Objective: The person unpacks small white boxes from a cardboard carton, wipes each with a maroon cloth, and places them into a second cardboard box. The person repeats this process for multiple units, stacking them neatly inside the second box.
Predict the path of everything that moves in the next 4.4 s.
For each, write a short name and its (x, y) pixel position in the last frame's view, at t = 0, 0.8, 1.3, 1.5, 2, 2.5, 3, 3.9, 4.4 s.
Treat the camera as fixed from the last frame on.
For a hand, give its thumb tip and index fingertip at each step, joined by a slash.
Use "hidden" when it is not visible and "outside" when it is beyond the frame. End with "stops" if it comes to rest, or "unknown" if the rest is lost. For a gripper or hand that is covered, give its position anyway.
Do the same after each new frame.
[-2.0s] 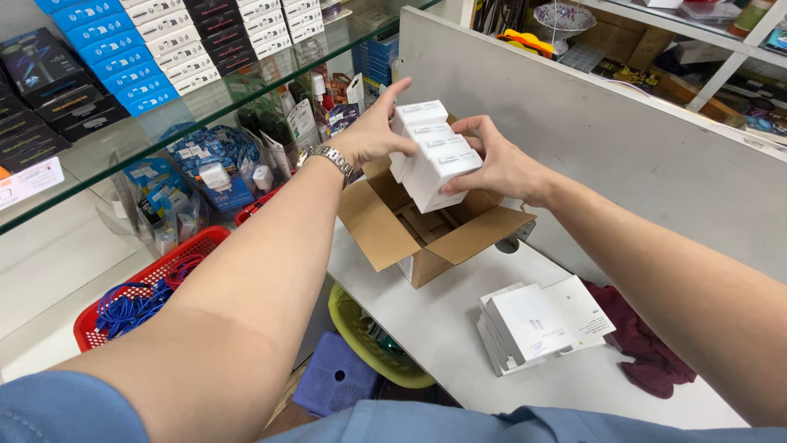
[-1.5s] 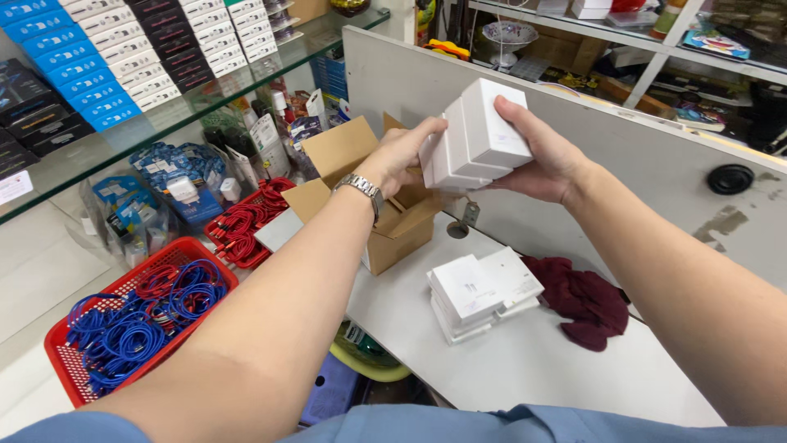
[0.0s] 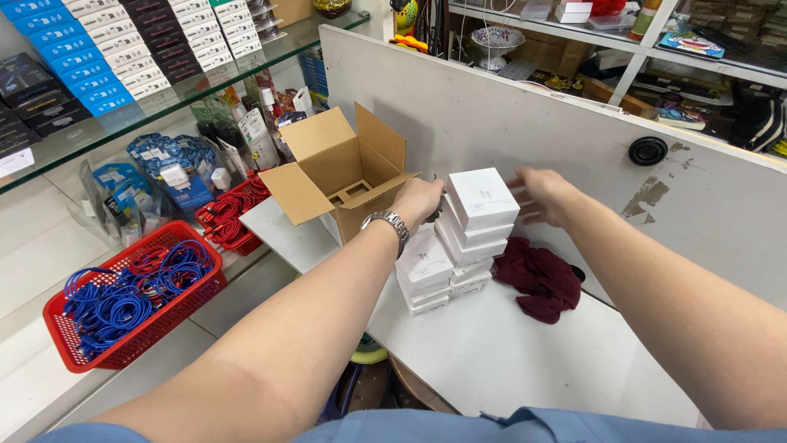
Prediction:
brown cardboard carton: (342, 178) (342, 178) (322, 173) (293, 184) (288, 188) (293, 182) (311, 191) (303, 181) (298, 183)
maroon cloth: (539, 277) (527, 164) (414, 113) (383, 139) (378, 172) (370, 158) stops
left hand: (438, 184)/(436, 202) (426, 143)/(420, 169) (350, 208)/(350, 195) (335, 230)/(333, 196) (334, 234)/(329, 208) (332, 222)/(330, 220) (306, 208)/(278, 223) (277, 193)/(237, 215) (288, 172)/(258, 184)
right hand: (519, 171)/(506, 187) (534, 117)/(538, 108) (438, 52)/(447, 42) (397, 71)/(402, 64) (389, 146)/(397, 128) (347, 178)/(359, 161) (350, 180)/(353, 177) (364, 146)/(388, 153) (320, 171)/(340, 159)

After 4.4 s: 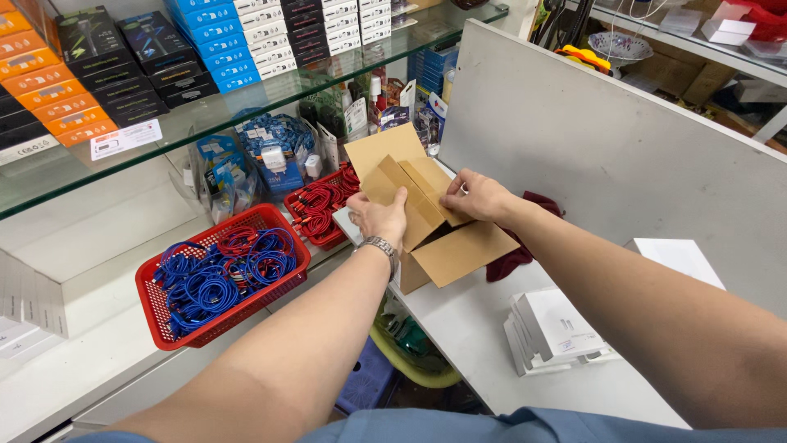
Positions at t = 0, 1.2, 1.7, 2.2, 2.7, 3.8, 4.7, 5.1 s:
brown cardboard carton: (421, 212) (421, 220) (425, 218) (430, 218) (433, 219) (433, 248) (449, 245) (450, 241)
left hand: (404, 193)/(366, 197) (383, 208)/(377, 202) (394, 235)/(391, 235) (415, 245)/(396, 243) (410, 249)/(408, 251) (404, 205)/(410, 207) (430, 214)/(424, 166) (426, 206)/(431, 189)
right hand: (440, 199)/(458, 187) (447, 200)/(453, 183) (462, 223)/(471, 214) (469, 226)/(477, 224) (475, 235)/(476, 229) (452, 223)/(451, 204) (451, 225)/(458, 187) (465, 213)/(466, 191)

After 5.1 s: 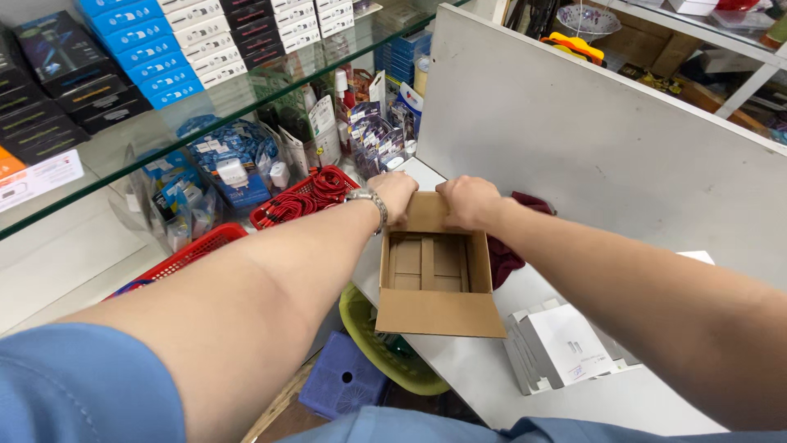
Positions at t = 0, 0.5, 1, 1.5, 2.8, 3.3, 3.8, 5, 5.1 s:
brown cardboard carton: (434, 261) (431, 262) (434, 251) (418, 286) (433, 295) (419, 262) (411, 273) stops
small white box: hidden hidden hidden hidden hidden hidden hidden (468, 200) (451, 201)
left hand: (404, 219)/(408, 199) (395, 206)/(402, 203) (375, 250)/(373, 261) (357, 261)/(344, 260) (418, 235)/(424, 230) (372, 221)/(368, 220) (508, 195)/(502, 189) (442, 181)/(455, 187) (422, 180)/(441, 187)
right hand: (447, 224)/(447, 200) (464, 215)/(454, 203) (484, 177)/(520, 181) (450, 169)/(437, 190) (472, 245)/(468, 233) (448, 205)/(447, 220) (507, 187)/(502, 197) (536, 197)/(535, 197) (511, 212)/(516, 224)

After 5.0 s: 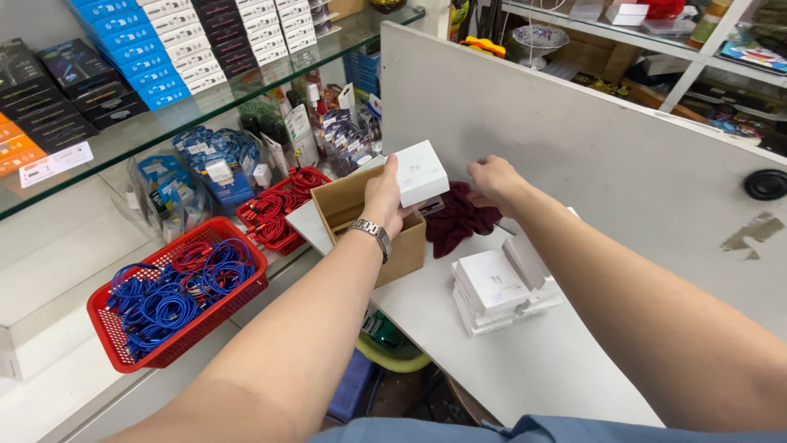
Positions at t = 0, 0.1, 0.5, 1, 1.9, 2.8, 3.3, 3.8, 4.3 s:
maroon cloth: (461, 219) (461, 219) (446, 213) (423, 162) (467, 213) stops
small white box: (418, 174) (405, 176) (391, 174) (405, 153) (370, 154) (354, 217) (350, 207) (347, 208) (341, 213)
left hand: (394, 157)/(409, 165) (379, 158)/(398, 166) (360, 151)/(391, 157) (395, 126)/(423, 135) (341, 124)/(359, 140) (342, 220)/(339, 220) (348, 224)/(322, 207) (344, 204)/(300, 184) (447, 174)/(446, 169)
right hand: (471, 166)/(475, 170) (459, 186)/(467, 197) (451, 222)/(463, 210) (413, 139)/(408, 124) (382, 157)/(378, 138) (367, 207)/(370, 210) (363, 199)/(363, 205) (360, 184)/(361, 195) (452, 148)/(453, 158)

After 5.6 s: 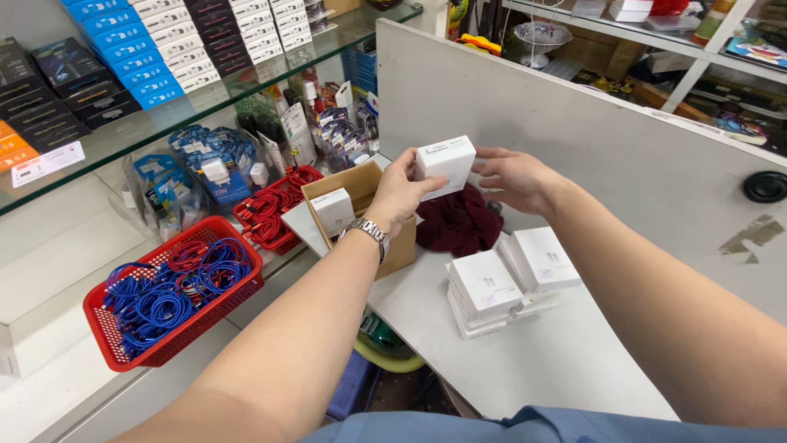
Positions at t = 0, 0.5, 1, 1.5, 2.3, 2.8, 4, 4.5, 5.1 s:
maroon cloth: (459, 221) (455, 221) (452, 162) (477, 198) (434, 216) (412, 233) (433, 267) stops
small white box: (445, 166) (413, 160) (425, 161) (441, 171) (398, 191) (379, 194) (348, 208) stops
left hand: (445, 181)/(437, 158) (409, 162)/(401, 148) (432, 161)/(419, 143) (448, 163)/(431, 154) (371, 182)/(386, 184) (355, 190)/(368, 190) (332, 205)/(314, 212) (342, 217)/(335, 216) (348, 227)/(321, 202)
right hand: (484, 173)/(474, 155) (461, 222)/(465, 215) (462, 108)/(467, 92) (503, 125)/(495, 120) (429, 151)/(418, 146) (422, 183)/(418, 158) (357, 211)/(352, 195) (361, 228)/(376, 201) (359, 193)/(348, 203)

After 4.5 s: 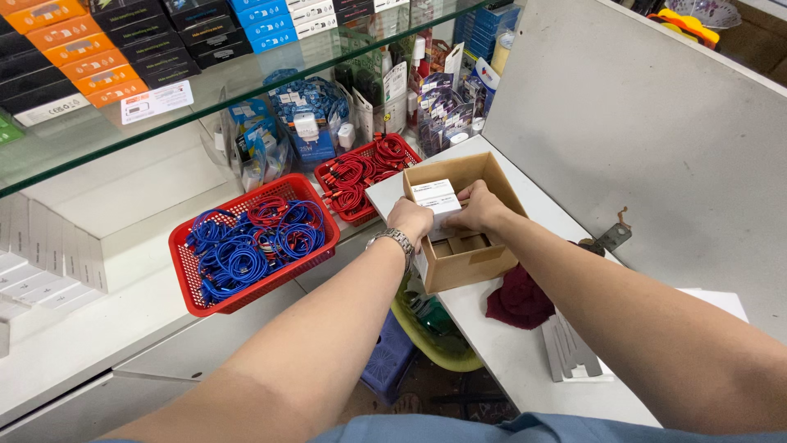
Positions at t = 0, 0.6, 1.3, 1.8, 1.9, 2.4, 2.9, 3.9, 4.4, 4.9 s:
maroon cloth: (523, 298) (523, 298) (523, 298) (523, 298) (521, 305) (663, 225) (780, 328) outside outside (719, 251)
small white box: (440, 210) (442, 209) (445, 214) (444, 227) stops
small white box: (716, 304) (716, 304) (716, 304) (716, 304) (716, 304) (716, 304) (708, 295) (719, 298) (726, 272) (606, 245)
left hand: (427, 211)/(417, 207) (435, 227)/(408, 189) (425, 168)/(390, 146) (560, 224)/(563, 212) (575, 236)/(571, 216) (696, 333)/(656, 265) (731, 342)/(693, 247) (706, 314)/(686, 240) (705, 286)/(726, 220) (595, 251)/(579, 206)
right hand: (446, 228)/(466, 199) (454, 190)/(436, 196) (488, 160)/(470, 196) (558, 275)/(555, 272) (548, 298)/(547, 296) (709, 200)/(707, 186) (755, 304)/(738, 284) outside outside (703, 189)/(690, 175)

